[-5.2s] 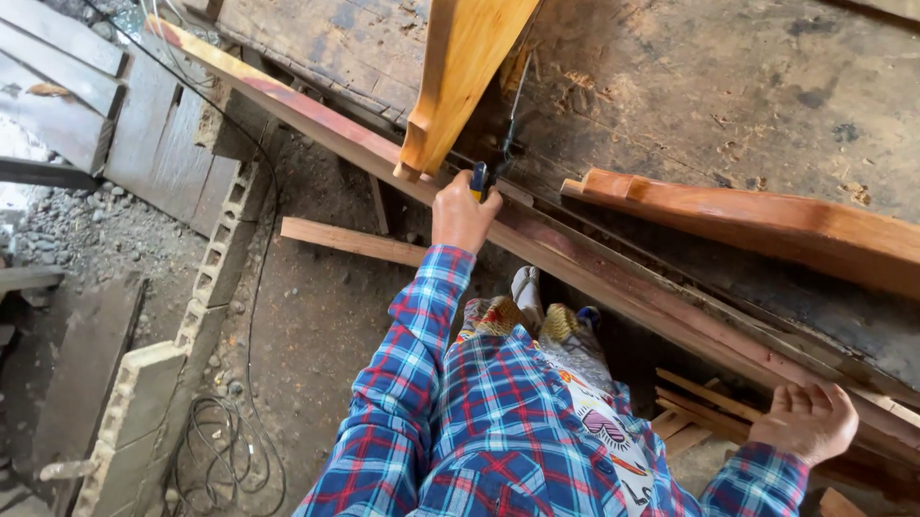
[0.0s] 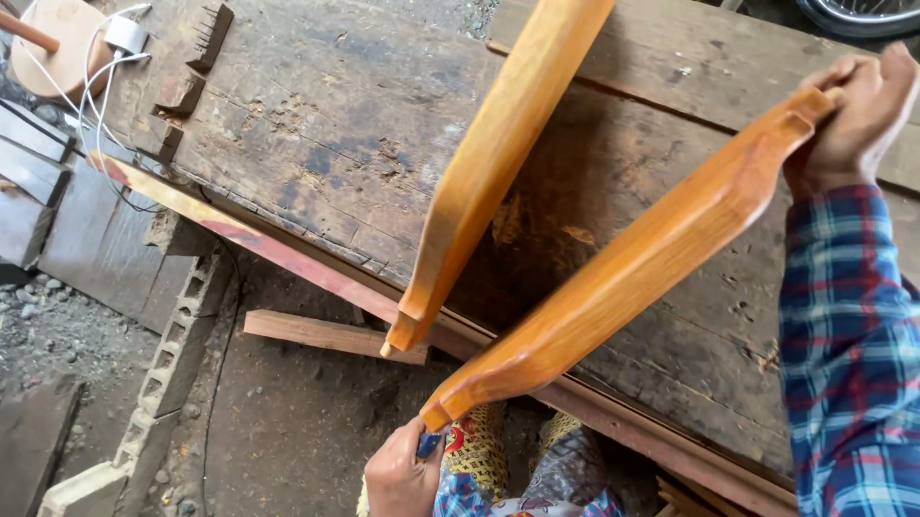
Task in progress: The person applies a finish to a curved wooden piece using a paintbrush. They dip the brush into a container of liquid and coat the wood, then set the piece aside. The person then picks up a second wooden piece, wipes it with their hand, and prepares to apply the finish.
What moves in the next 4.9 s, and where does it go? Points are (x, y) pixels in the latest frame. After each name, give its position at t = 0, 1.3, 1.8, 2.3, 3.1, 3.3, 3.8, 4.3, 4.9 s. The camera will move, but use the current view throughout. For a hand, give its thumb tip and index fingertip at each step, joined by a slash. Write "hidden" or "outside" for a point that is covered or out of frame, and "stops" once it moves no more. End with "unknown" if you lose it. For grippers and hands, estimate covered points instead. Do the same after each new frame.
paintbrush with yellow and blue handle: (428, 445) (457, 397) (464, 383) (452, 393) (235, 316) (261, 296) (287, 309) (288, 333) (349, 376)
darker orange-brown curved wooden piece: (632, 266) (588, 161) (567, 194) (576, 191) stops
left hand: (441, 435)/(431, 421) (470, 382)/(448, 403) (474, 370)/(458, 384) (472, 380)/(450, 398) (179, 325)/(242, 316) (206, 269)/(228, 281) (277, 297)/(279, 299) (259, 332)/(301, 321) (378, 405)/(357, 379)

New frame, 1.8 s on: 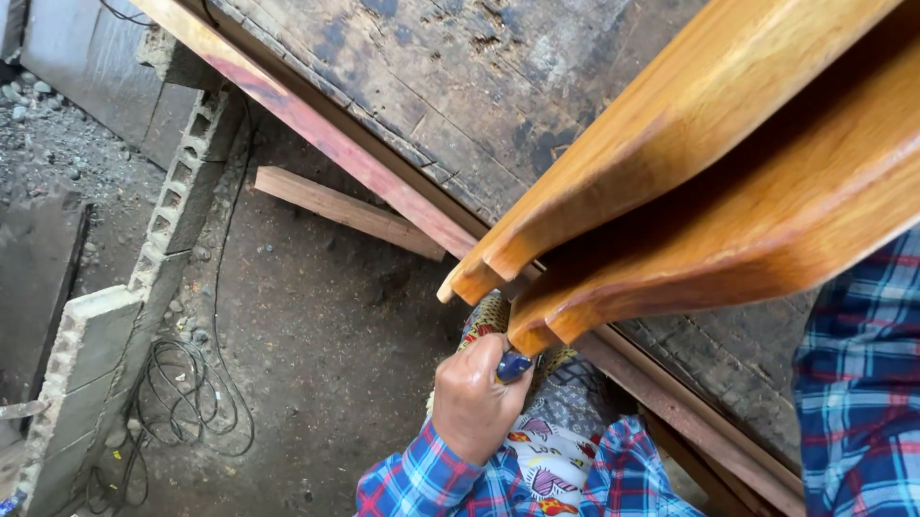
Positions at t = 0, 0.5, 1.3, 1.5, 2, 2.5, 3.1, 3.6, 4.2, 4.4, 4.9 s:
paintbrush with yellow and blue handle: (512, 368) (496, 378) (210, 417) (265, 328) (309, 315) (308, 336) (389, 399) (404, 394) (402, 390) (326, 412) (319, 425)
darker orange-brown curved wooden piece: (805, 194) (830, 190) stops
left hand: (526, 353)/(504, 368) (523, 368)/(493, 384) (74, 467)/(227, 381) (155, 275)/(206, 278) (294, 296)/(296, 290) (261, 334)/(328, 313) (425, 447)/(402, 411) (434, 425)/(413, 397) (428, 411)/(415, 400) (339, 421)/(349, 409) (329, 435)/(338, 424)

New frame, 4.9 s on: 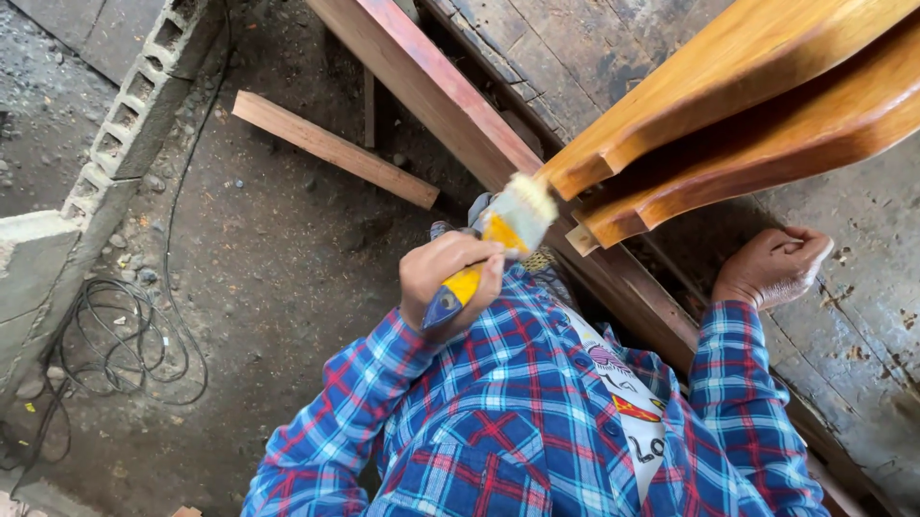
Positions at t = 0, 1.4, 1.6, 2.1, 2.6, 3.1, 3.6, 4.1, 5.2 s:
paintbrush with yellow and blue handle: (489, 251) (603, 203) (643, 204) outside (706, 329) (680, 266) outside outside outside
left hand: (501, 256)/(504, 252) (614, 210)/(621, 205) (647, 219)/(654, 207) outside (727, 341)/(703, 324) (705, 286)/(692, 267) outside unknown
right hand: (793, 247)/(791, 236) (768, 234)/(776, 232) (770, 232)/(778, 229) (765, 230)/(782, 230) (789, 236)/(812, 230) (741, 235)/(768, 212) (658, 222)/(654, 224) (640, 239)/(667, 234) (721, 225)/(735, 222)

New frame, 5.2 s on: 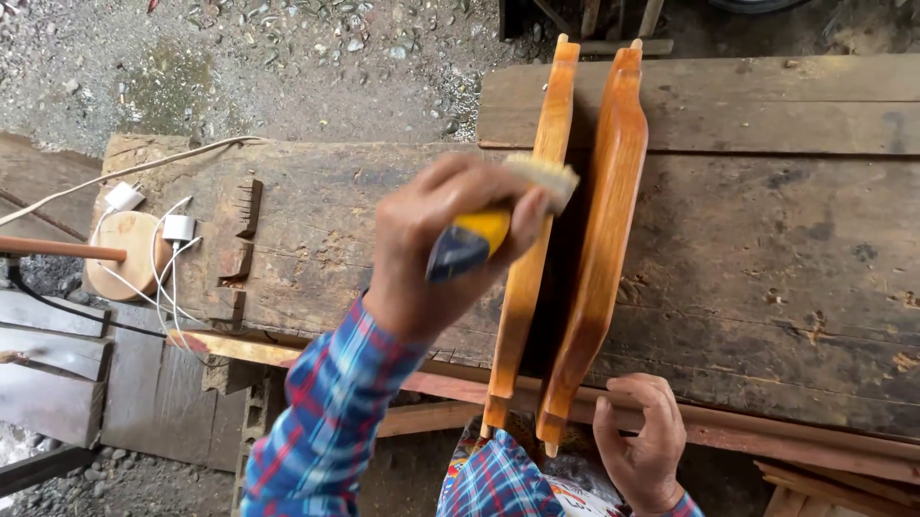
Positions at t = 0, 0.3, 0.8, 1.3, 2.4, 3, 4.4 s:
paintbrush with yellow and blue handle: (503, 215) (507, 228) (560, 99) (488, 295) (486, 400) (486, 457) outside
left hand: (541, 197)/(529, 200) (541, 209)/(512, 227) (581, 78)/(547, 107) (534, 275)/(518, 289) (500, 401)/(492, 394) (505, 465)/(496, 455) outside/(538, 506)
right hand: (606, 396)/(612, 387) (615, 388)/(621, 383) (613, 382)/(619, 371) (624, 369)/(627, 363) (651, 355)/(662, 347) (656, 372)/(661, 360) (676, 372)/(684, 365)

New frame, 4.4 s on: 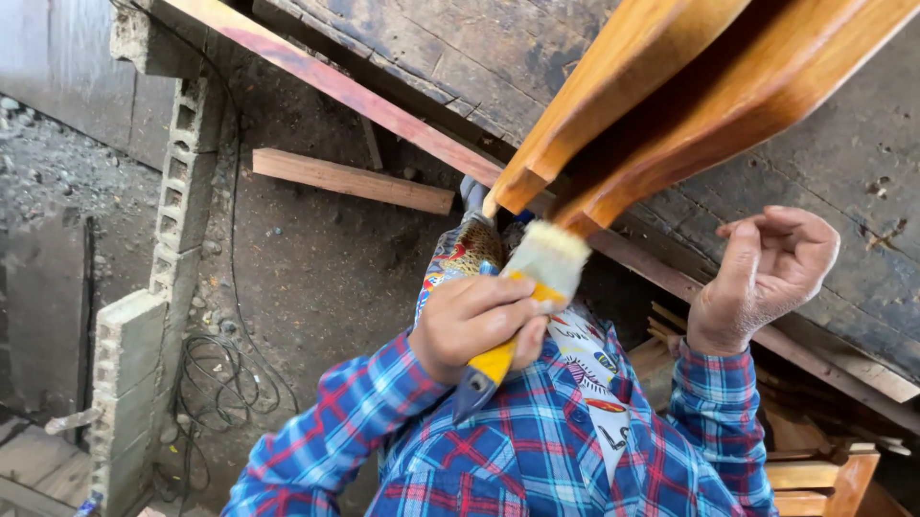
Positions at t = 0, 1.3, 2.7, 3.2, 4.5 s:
paintbrush with yellow and blue handle: (520, 316) (635, 281) hidden outside hidden
left hand: (545, 322)/(540, 310) (661, 304)/(659, 289) unknown
right hand: (751, 228)/(770, 223) (757, 230)/(766, 231) (772, 235)/(776, 232) (774, 237)/(779, 234) (736, 210)/(765, 203)

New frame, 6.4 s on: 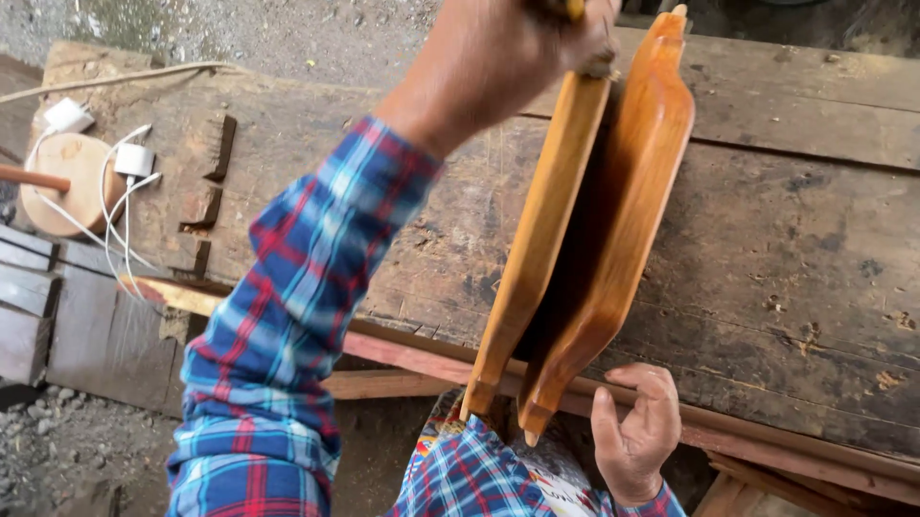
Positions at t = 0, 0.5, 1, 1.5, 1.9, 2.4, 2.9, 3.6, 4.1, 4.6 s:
paintbrush with yellow and blue handle: (575, 14) (382, 331) (351, 415) (394, 243) (384, 348) (453, 181) (404, 329) (405, 339) (378, 390) (397, 389)
left hand: (601, 26)/(589, 45) (422, 325)/(395, 333) (368, 412)/(372, 412) (366, 238)/(400, 231) (360, 319)/(391, 325) (420, 170)/(460, 166) (393, 321)/(407, 320) (392, 341)/(411, 339) (360, 396)/(382, 390) (382, 386)/(398, 381)
right hand: (608, 384)/(615, 379) (643, 386)/(660, 387) (628, 387)/(643, 381) (633, 391)/(649, 385) (645, 377)/(661, 374) (654, 380)/(668, 375) (655, 364)/(670, 361) (667, 399)/(680, 397) (625, 412)/(636, 406) (465, 463)/(471, 442)

